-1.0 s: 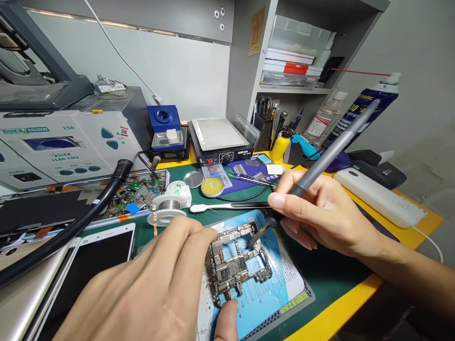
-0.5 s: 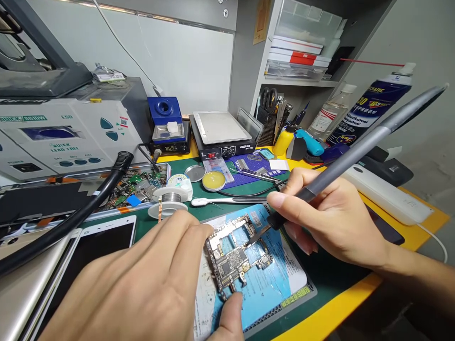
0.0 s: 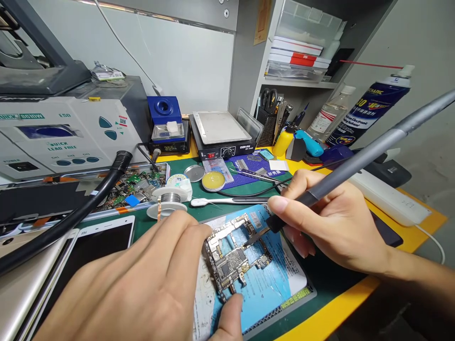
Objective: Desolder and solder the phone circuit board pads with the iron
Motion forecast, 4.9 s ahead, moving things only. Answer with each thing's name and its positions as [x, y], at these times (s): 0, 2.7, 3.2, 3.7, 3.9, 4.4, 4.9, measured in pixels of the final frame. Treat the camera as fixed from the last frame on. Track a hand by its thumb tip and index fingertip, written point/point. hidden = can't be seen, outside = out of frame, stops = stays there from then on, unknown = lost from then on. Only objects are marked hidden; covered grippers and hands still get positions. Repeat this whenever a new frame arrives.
gray soldering iron: [337, 176] [338, 182] [332, 166] [321, 161] [322, 161] [330, 158] [321, 160]
phone circuit board: [235, 255] hidden hidden [231, 264] [234, 266] stops
desoldering wick spool with pink and white label: hidden hidden hidden hidden hidden [157, 247] [169, 250]
right hand: [258, 210]/[295, 216] [270, 222]/[298, 220] [285, 182]/[306, 197] [279, 172]/[300, 187] [283, 166]/[302, 186] [290, 157]/[299, 174] [284, 159]/[297, 175]

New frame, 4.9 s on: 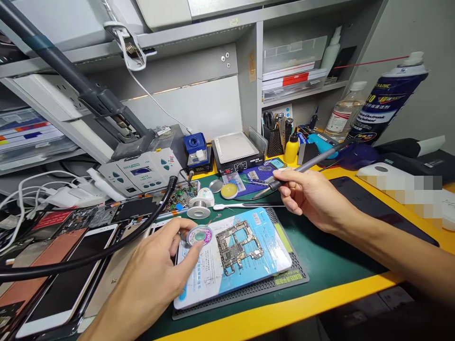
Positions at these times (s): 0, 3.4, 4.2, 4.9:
desoldering wick spool with pink and white label: [199, 236] [219, 208] [216, 230] [215, 215]
left hand: [200, 237]/[193, 236] [230, 206]/[225, 204] [208, 233]/[215, 233] [212, 216]/[212, 211]
right hand: [270, 172]/[281, 183] [274, 188]/[276, 190] [270, 184]/[270, 191] [266, 177]/[282, 197]

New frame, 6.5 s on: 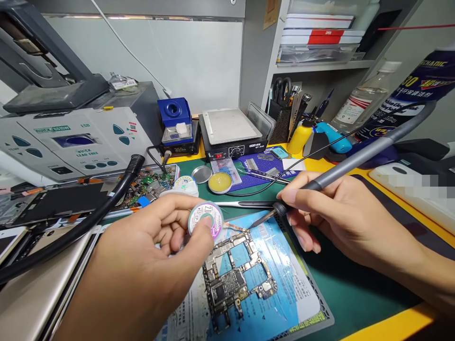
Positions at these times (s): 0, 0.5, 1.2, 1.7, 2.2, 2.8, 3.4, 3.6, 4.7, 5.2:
left hand: [212, 214]/[209, 212] [209, 211]/[204, 203] [213, 207]/[208, 198] [212, 216]/[209, 215] [214, 216]/[208, 210] [217, 219]/[213, 213] [218, 214]/[211, 206] [215, 214]/[209, 209] [216, 215]/[210, 208] [217, 214]/[213, 209]
right hand: [275, 195]/[292, 211] [276, 192]/[290, 209] [272, 195]/[298, 208] [270, 201]/[294, 208] [279, 200]/[288, 214] [278, 199]/[286, 211] [278, 203]/[283, 210] stops

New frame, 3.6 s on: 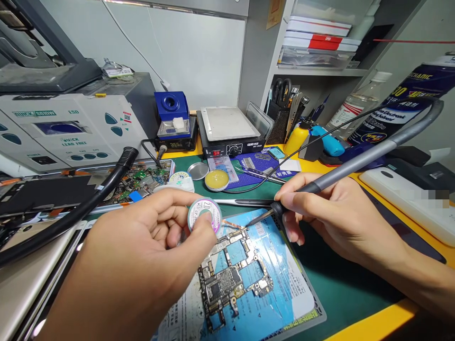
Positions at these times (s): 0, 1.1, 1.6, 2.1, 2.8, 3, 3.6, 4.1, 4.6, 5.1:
gray soldering iron: [327, 180] [326, 180] [327, 179] [335, 175] [350, 170] [352, 165] [348, 166] [342, 167] [343, 170] [338, 193]
phone circuit board: [232, 278] [232, 278] [232, 278] [232, 278] [232, 278] [232, 278] [232, 278] [232, 278] [223, 277] [215, 277]
desoldering wick spool with pink and white label: [205, 217] [205, 216] [204, 217] [200, 217] [194, 217] [183, 210] [195, 208] [176, 225] [170, 231] [163, 236]
right hand: [279, 201]/[283, 208] [277, 203]/[283, 208] [278, 203]/[285, 208] [281, 197]/[287, 204] [286, 199]/[295, 207] [286, 193]/[308, 215] [292, 204]/[288, 211] [290, 187]/[297, 204] [285, 199]/[298, 205] [270, 221]/[298, 229]

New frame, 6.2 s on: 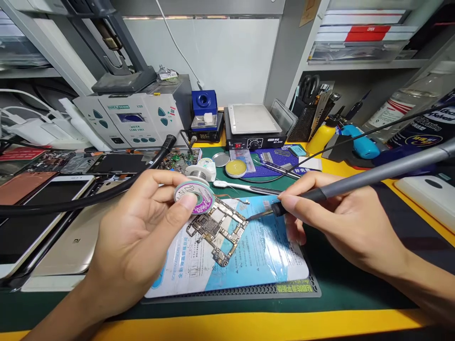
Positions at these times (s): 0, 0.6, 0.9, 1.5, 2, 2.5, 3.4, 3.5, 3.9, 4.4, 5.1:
gray soldering iron: [340, 188] [340, 186] [340, 186] [345, 181] [345, 180] [339, 187] stops
desoldering wick spool with pink and white label: [194, 197] [194, 196] [195, 197] [217, 204] [224, 195] stops
left hand: [199, 194]/[192, 187] [198, 194]/[193, 189] [197, 194]/[193, 189] [220, 199]/[222, 195] [229, 190]/[230, 193] [230, 190]/[231, 193] [231, 192]/[233, 197] [231, 191]/[232, 195] [231, 191]/[232, 196] [230, 192]/[232, 197] [238, 187]/[237, 188]
right hand: [277, 200]/[288, 214] [282, 200]/[290, 212] [283, 199]/[291, 211] [286, 197]/[297, 205] [289, 200]/[302, 208] [276, 202]/[292, 210] [276, 203]/[290, 210] [276, 204]/[290, 211] [278, 205]/[290, 210] [282, 200]/[290, 209] [283, 199]/[291, 212]

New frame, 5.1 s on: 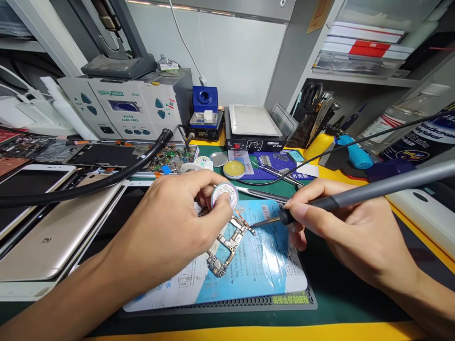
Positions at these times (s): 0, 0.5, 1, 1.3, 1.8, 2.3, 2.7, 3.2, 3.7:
gray soldering iron: [348, 197] [348, 196] [345, 187] [344, 189] [345, 187] [350, 194] [353, 190] [360, 185] [364, 185]
desoldering wick spool with pink and white label: [224, 197] [225, 197] [225, 199] [225, 199] [225, 200] [225, 200] [223, 198] [218, 194] [209, 218]
left hand: [238, 189]/[236, 190] [243, 191]/[239, 192] [235, 194]/[232, 202] [233, 194]/[232, 201] [233, 196]/[231, 202] [234, 196]/[231, 203] [230, 193]/[229, 199] [224, 189]/[222, 194] [206, 207]/[208, 203]
right hand: [286, 205]/[293, 219] [282, 199]/[291, 215] [283, 196]/[290, 210] [287, 198]/[293, 212] [286, 199]/[293, 213] [284, 201]/[293, 217] [287, 196]/[294, 212] [287, 192]/[296, 198] [296, 196]/[306, 208]

